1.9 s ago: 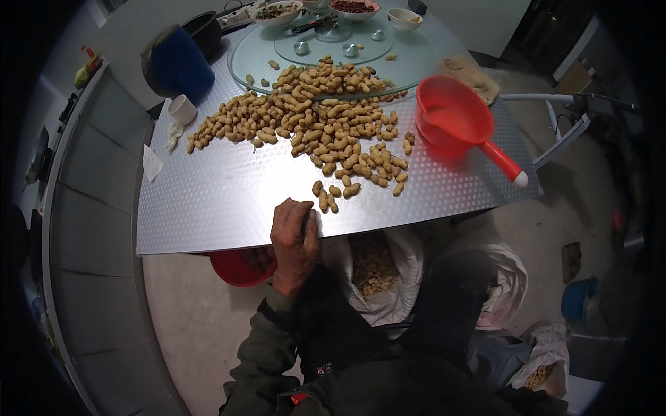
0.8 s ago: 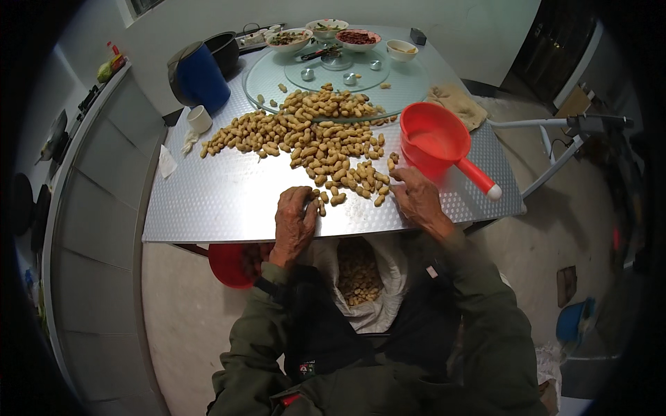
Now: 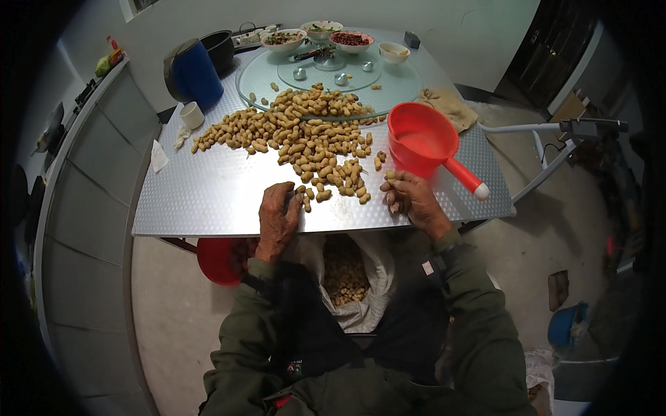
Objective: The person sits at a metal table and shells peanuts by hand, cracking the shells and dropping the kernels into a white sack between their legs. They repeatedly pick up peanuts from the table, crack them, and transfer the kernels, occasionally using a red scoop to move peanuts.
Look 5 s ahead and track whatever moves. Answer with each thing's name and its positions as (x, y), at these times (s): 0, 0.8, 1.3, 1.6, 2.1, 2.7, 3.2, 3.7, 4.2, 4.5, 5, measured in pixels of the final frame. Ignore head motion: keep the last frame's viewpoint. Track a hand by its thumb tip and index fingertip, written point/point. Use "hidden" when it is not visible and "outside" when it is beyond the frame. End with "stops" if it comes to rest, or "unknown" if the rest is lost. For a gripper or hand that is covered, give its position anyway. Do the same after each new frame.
handful of peanuts: (392, 183) (383, 170) (387, 182) (358, 173) (382, 188) (385, 194) stops
left hand: (297, 197)/(292, 186) (298, 198)/(293, 187) (299, 199)/(294, 187) (299, 200)/(296, 187) (329, 182)/(335, 173) (330, 177)/(332, 168) (353, 176)/(355, 162) (338, 192)/(340, 183) (351, 171)/(353, 164) (372, 166)/(371, 161) (303, 194)/(303, 183)
right hand: (394, 180)/(388, 176) (375, 162)/(386, 164) (382, 161)/(381, 163) (349, 174)/(354, 171) (379, 173)/(377, 173) (380, 177)/(374, 174) (383, 166)/(380, 179) (381, 167)/(380, 179) (382, 165)/(377, 180) (382, 166)/(373, 182) (381, 168)/(379, 176)

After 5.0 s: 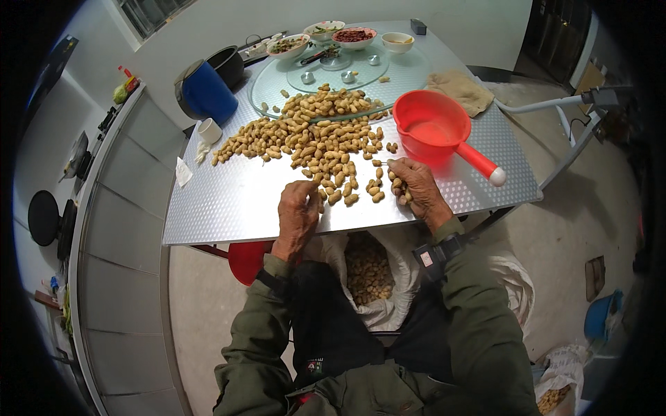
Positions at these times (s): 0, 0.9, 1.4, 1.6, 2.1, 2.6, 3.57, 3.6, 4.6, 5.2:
handful of peanuts: (400, 190) (398, 189) (400, 195) (398, 190) (400, 188) (400, 188) (404, 201) (404, 201) (440, 99) hidden
left hand: (317, 195)/(316, 184) (333, 161)/(335, 156) (383, 181)/(384, 173) (342, 164)/(342, 155) (346, 165)/(346, 162) (327, 181)/(331, 174) (391, 186)/(391, 175) (391, 188)/(392, 177) (313, 214)/(309, 205) (311, 213)/(307, 202)
right hand: (391, 162)/(391, 171) (386, 171)/(390, 174) (389, 171)/(384, 173) (390, 166)/(387, 174) (394, 162)/(394, 173) (394, 163)/(392, 174) (403, 162)/(389, 171) (402, 162)/(390, 172) (424, 95)/(435, 106) (412, 110)/(418, 111)

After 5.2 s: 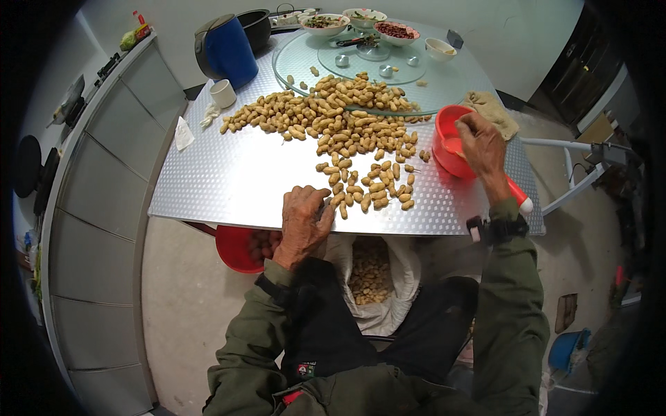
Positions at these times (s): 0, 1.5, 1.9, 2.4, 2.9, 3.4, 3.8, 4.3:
handful of peanuts: hidden (409, 211) (414, 218) (424, 201) (427, 200) (430, 200) (428, 201) (428, 194)
left hand: (330, 208)/(328, 194) (337, 179)/(334, 174) (375, 203)/(381, 190) (379, 166)/(384, 160) (427, 190)/(426, 182) (325, 153)/(327, 146) (359, 163)/(357, 156) (387, 156)/(391, 133)
right hand: (456, 125)/(459, 126) (410, 192)/(402, 199) (414, 199)/(407, 209) (422, 179)/(418, 187) (433, 173)/(423, 186) (427, 178)/(424, 189) (428, 180)/(422, 189) (431, 178)/(427, 186)

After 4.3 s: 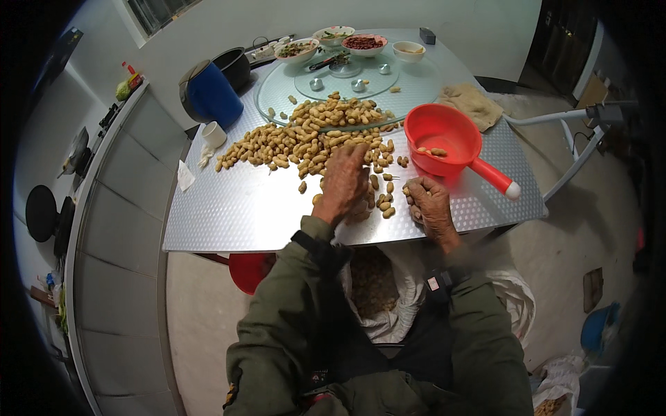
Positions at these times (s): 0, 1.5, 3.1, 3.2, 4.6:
left hand: (365, 169)/(365, 146) (325, 192)/(328, 170) (318, 167)/(322, 163) (318, 167)/(322, 164) (356, 171)/(367, 155)

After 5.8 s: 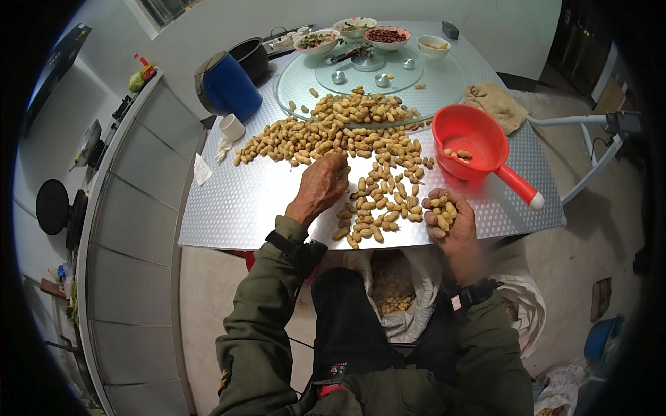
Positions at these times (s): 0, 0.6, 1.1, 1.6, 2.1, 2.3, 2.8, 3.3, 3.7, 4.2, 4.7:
handful of peanuts: (442, 212) (437, 216) (433, 216) (431, 218) (430, 215) (428, 215) (418, 213) (419, 208) (417, 205) (431, 204) (502, 155)
left hand: (346, 175)/(344, 169) (432, 207)/(432, 192) (386, 150)/(392, 139) (393, 156)/(395, 149) (376, 149)/(376, 137) (371, 150)/(371, 143) (419, 191)/(422, 179) (419, 202)/(431, 178) (410, 194)/(423, 168) (334, 197)/(337, 187) (324, 201)/(331, 194)
right hand: (448, 188)/(435, 195) (444, 186)/(423, 194) (441, 189)/(425, 200) (440, 190)/(423, 202) (437, 187)/(422, 198) (436, 188)/(420, 198) (430, 182)/(411, 186) (433, 181)/(413, 182) (429, 178)/(409, 180) (446, 175)/(422, 180) (515, 134)/(496, 134)

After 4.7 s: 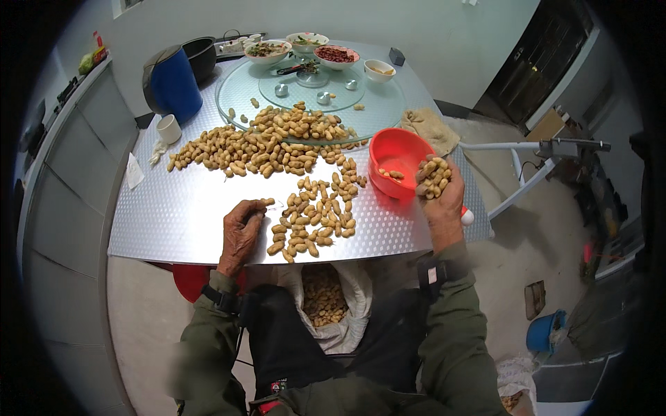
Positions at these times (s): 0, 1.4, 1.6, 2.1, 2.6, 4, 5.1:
handful of peanuts: (434, 177) (392, 169) stops
small handful of peanuts: hidden (332, 169) (315, 173) (311, 170) (297, 186) (344, 207) (353, 222)
left hand: (258, 214)/(265, 207) (264, 212)/(270, 205) (264, 213)/(271, 205) (264, 211)/(271, 204) (264, 211)/(271, 204) (243, 207)/(242, 194) (246, 187)/(244, 184)
right hand: (449, 158)/(430, 157) (329, 175)/(332, 168) (310, 178)/(318, 172) (309, 176)/(307, 172) (291, 186)/(298, 188) (344, 196)/(335, 202) (355, 212)/(343, 213)

